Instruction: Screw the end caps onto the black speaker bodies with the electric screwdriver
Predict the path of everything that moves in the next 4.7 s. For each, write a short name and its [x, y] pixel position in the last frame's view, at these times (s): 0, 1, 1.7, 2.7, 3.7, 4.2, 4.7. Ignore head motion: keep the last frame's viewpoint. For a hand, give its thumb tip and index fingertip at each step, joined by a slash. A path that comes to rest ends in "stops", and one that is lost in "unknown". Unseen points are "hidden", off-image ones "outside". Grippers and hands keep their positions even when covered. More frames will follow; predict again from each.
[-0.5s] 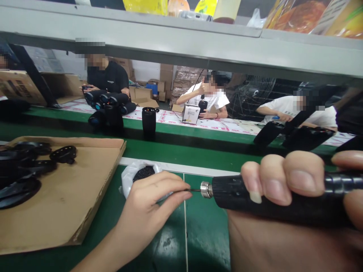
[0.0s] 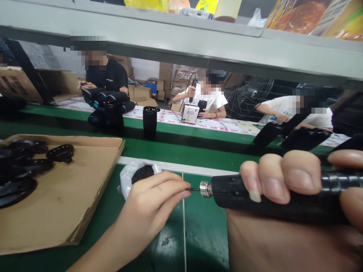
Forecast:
black electric screwdriver: [289, 196] [260, 154] [219, 157] [302, 153] [309, 153] [305, 152] outside
silver magnetizer ring: [204, 189] [228, 169] [213, 170] [208, 159] [216, 173] [220, 183] [215, 180]
tiny black screw: hidden hidden hidden [199, 166] [209, 183] [215, 196] [208, 188]
left hand: [185, 191]/[192, 192] [214, 173]/[205, 169] [210, 174]/[217, 179] [204, 168]/[200, 172] [213, 181]/[212, 188] [207, 197]/[218, 197] [210, 184]/[212, 193]

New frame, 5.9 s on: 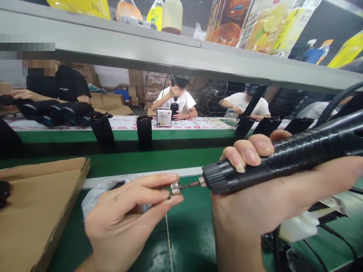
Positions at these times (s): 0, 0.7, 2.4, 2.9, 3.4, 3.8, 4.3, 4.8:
black electric screwdriver: [289, 154] [278, 160] hidden hidden hidden [257, 171] [275, 185] [296, 201]
silver magnetizer ring: [175, 187] [175, 187] [173, 185] [172, 186] [174, 186] [170, 186] [172, 188] [208, 197]
right hand: outside/[273, 135] [356, 185]/[278, 144] unknown

